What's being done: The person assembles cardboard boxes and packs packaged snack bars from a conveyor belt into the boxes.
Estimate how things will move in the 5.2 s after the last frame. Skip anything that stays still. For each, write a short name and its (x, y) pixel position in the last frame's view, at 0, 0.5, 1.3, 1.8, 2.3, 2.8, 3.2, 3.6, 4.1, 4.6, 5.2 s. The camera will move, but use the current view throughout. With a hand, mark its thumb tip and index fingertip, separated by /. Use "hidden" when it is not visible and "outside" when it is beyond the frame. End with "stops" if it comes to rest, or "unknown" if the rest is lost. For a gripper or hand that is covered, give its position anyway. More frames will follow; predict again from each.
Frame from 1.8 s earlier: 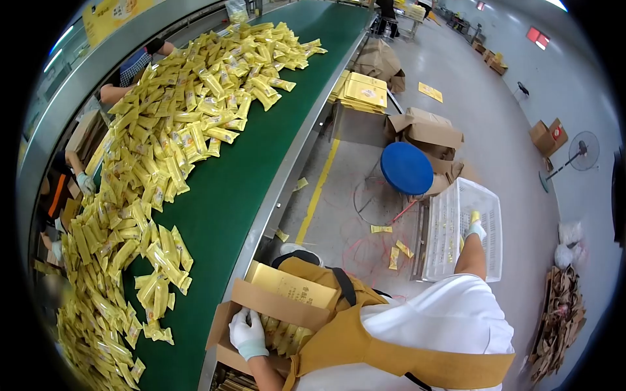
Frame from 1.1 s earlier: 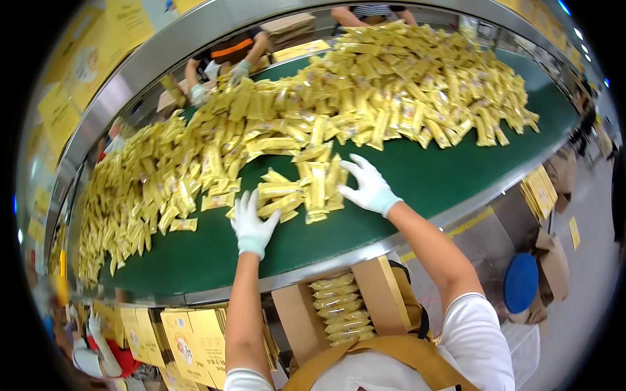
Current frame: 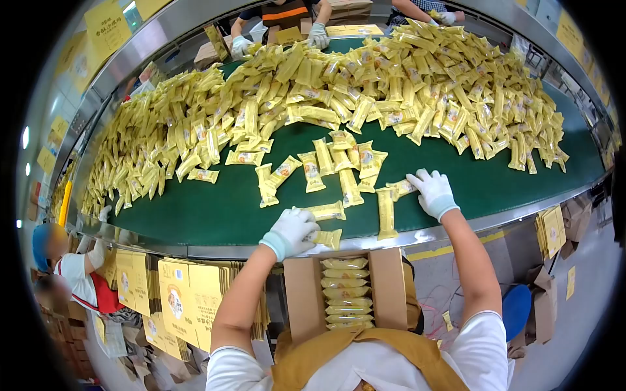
bunch of yellow snack bars: (321, 225) (325, 210) (282, 167) (291, 189) (297, 207) (303, 215) (276, 182) (292, 195) (248, 223) (355, 286) (344, 272)
bunch of yellow snack bars: (394, 197) (390, 203) (370, 168) (381, 179) (385, 204) (370, 153) (380, 177) (399, 196) (353, 287) (338, 321) (347, 306)
left hand: (315, 243)/(317, 226) (320, 224)/(318, 206) (289, 177)/(280, 166) (289, 206)/(283, 191) (308, 226)/(284, 192) (311, 235)/(286, 199) (290, 191)/(265, 177) (302, 214)/(273, 175) (245, 225)/(254, 206) (358, 302)/(356, 257) (339, 291)/(343, 268)
right hand: (425, 194)/(412, 178) (396, 212)/(402, 198) (381, 171)/(373, 164) (390, 197)/(398, 185) (385, 222)/(396, 185) (354, 143)/(363, 150) (370, 188)/(386, 168) (397, 216)/(409, 174) (367, 305)/(355, 256) (338, 330)/(324, 302) (357, 303)/(363, 293)

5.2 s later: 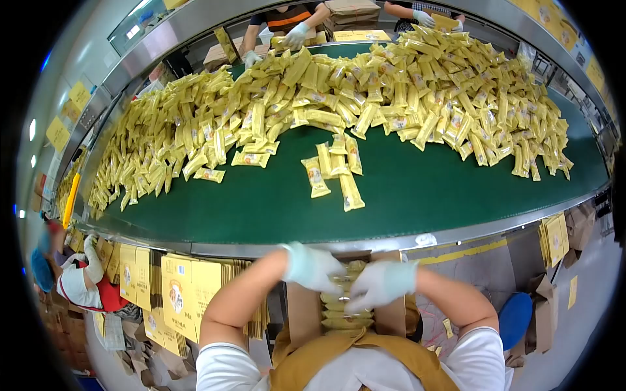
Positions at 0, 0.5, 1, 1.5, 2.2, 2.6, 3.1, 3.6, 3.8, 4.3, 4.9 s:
bunch of yellow snack bars: (318, 174) (322, 169) (301, 209) (314, 194) (293, 196) (294, 197) (311, 216) (325, 253) (356, 286) (343, 284) hidden
bunch of yellow snack bars: (344, 166) (344, 151) (379, 197) (380, 197) (339, 169) (374, 198) (391, 214) (340, 323) (336, 326) (361, 320) hidden
left hand: (337, 290)/(342, 268) (336, 186)/(327, 156) (299, 233)/(285, 197) (319, 208)/(304, 194) (298, 210)/(283, 201) (299, 209)/(284, 199) (306, 232)/(300, 201) (328, 282)/(312, 228) (350, 304)/(349, 263) (361, 339)/(359, 296) (283, 297)/(284, 287)
right hand: (355, 303)/(361, 294) (333, 179)/(333, 152) (402, 230)/(397, 198) (402, 217)/(403, 200) (345, 182)/(351, 170) (388, 200)/(382, 190) (395, 233)/(401, 202) (353, 333)/(341, 318) (348, 332)/(338, 321) (369, 275)/(377, 260) (399, 270)/(396, 261)

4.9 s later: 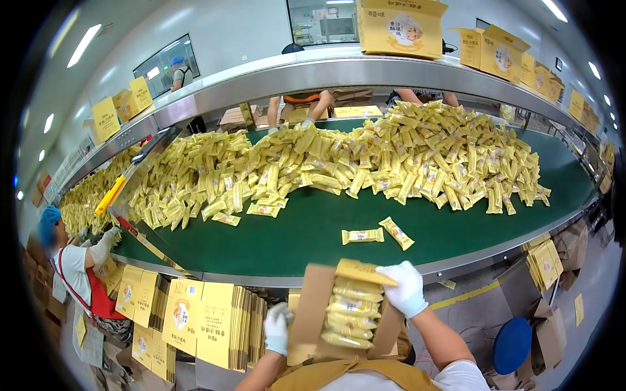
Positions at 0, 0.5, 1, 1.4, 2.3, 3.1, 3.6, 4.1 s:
yellow cardboard box: (348, 313) (345, 234) (303, 50) hidden hidden hidden hidden hidden
yellow cardboard box: (296, 337) (296, 337) (296, 337) (296, 337) (296, 337) (296, 337) (296, 337) (358, 317)
heap of yellow snack bars: hidden hidden hidden (311, 153) (322, 178) (331, 204) (332, 209) (325, 216)
left hand: (286, 316)/(287, 308) (314, 261)/(307, 246) (268, 48)/(266, 49) (281, 127)/(276, 125) (284, 175)/(281, 171) (300, 203)/(295, 189) (298, 215)/(299, 205) (291, 301)/(279, 304)
right hand: (382, 279)/(379, 271) (397, 225)/(401, 230) (340, 41)/(350, 22) (345, 129)/(344, 118) (344, 158)/(350, 162) (345, 195)/(358, 191) (351, 214)/(362, 208) (388, 294)/(400, 294)

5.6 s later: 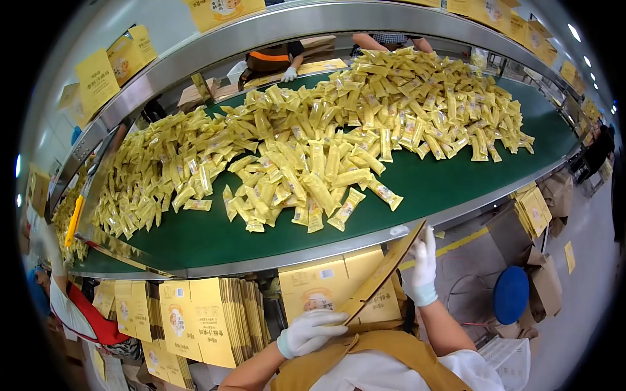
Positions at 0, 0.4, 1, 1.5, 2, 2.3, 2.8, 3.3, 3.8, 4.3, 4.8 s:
yellow cardboard box: (381, 279) (379, 278) (339, 293) (341, 295) (350, 271) (357, 282) (355, 295) (341, 294) stops
left hand: (325, 338)/(344, 328) (332, 340)/(335, 332) (340, 308)/(333, 302) (347, 298)/(342, 278) (339, 299)/(321, 243) (309, 287)/(331, 276) (310, 294)/(327, 289) (315, 284)/(309, 286) (307, 288)/(297, 274) (312, 206)/(294, 188) (300, 215)/(289, 193)
right hand: (413, 248)/(420, 228) (415, 250)/(417, 233) (357, 312)/(362, 288) (364, 294)/(382, 252) (403, 254)/(396, 248) (394, 272)/(404, 240) (381, 292)/(391, 249) (353, 291)/(366, 251) (371, 277)/(373, 262) (334, 195)/(339, 174) (335, 198)/(343, 177)

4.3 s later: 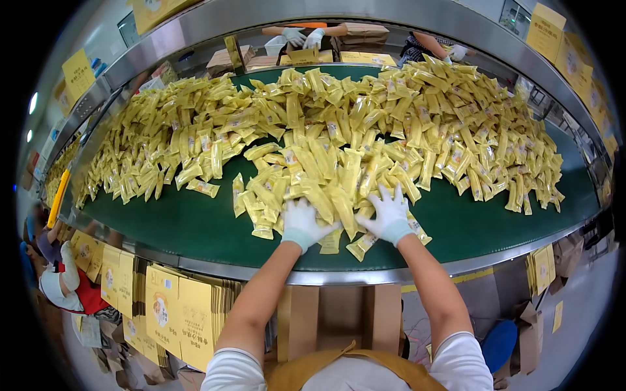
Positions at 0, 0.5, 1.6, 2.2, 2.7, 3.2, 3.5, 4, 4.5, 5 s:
bunch of yellow snack bars: hidden hidden (319, 226) (313, 225) (319, 222) (308, 239) (304, 242) (316, 225) (302, 230) (288, 231)
bunch of yellow snack bars: hidden hidden (378, 228) (393, 236) (396, 249) (400, 253) (400, 249) (411, 231) (405, 237) (379, 286)
left hand: (334, 227)/(318, 199) (318, 233)/(310, 203) (333, 236)/(321, 223) (310, 242)/(306, 222) (315, 235)/(314, 222) (314, 253)/(301, 219) (309, 262)/(290, 224) (314, 250)/(306, 213) (313, 251)/(287, 224) (305, 266)/(273, 218)
right hand: (361, 219)/(373, 196) (362, 223)/(376, 199) (383, 242)/(381, 226) (394, 251)/(405, 238) (407, 253)/(408, 245) (397, 273)/(414, 234) (400, 270)/(414, 230) (409, 254)/(422, 226) (404, 260)/(413, 229) (384, 313)/(384, 278)

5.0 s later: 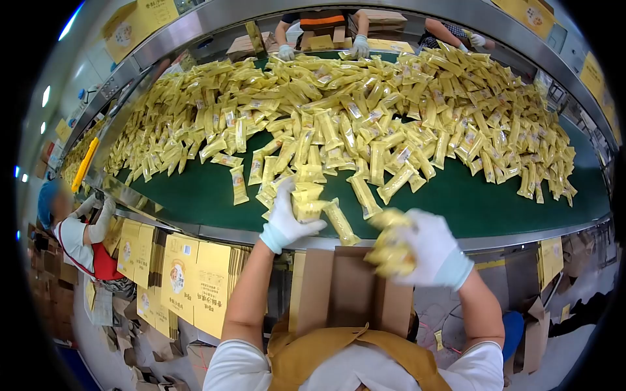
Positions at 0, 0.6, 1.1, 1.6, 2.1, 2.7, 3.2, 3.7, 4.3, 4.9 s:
bunch of yellow snack bars: (308, 194) (373, 284) (353, 274) stops
bunch of yellow snack bars: (391, 244) (341, 314) (341, 316) (352, 309) stops
bunch of yellow snack bars: hidden hidden hidden (283, 195) (301, 186) (331, 214) (323, 213) (328, 204) (334, 221) (307, 200)
bunch of yellow snack bars: hidden hidden hidden (351, 210) (349, 206) (406, 216) (402, 206) (402, 178) (399, 204) (397, 176)
left hand: (322, 227)/(294, 181) (365, 297)/(376, 258) (363, 279)/(376, 257) (334, 254)/(344, 246) (308, 201)/(298, 179) (337, 245)/(337, 210) (312, 233)/(317, 213) (321, 217)/(320, 198) (333, 242)/(324, 200) (298, 221)/(308, 187)
right hand: (395, 271)/(395, 236) (342, 327)/(329, 301) (343, 322)/(344, 304) (387, 252)/(380, 251) (353, 229)/(352, 198) (411, 241)/(411, 222) (405, 217)/(412, 204) (406, 187)/(408, 176) (397, 225)/(410, 191) (405, 200)/(407, 171)

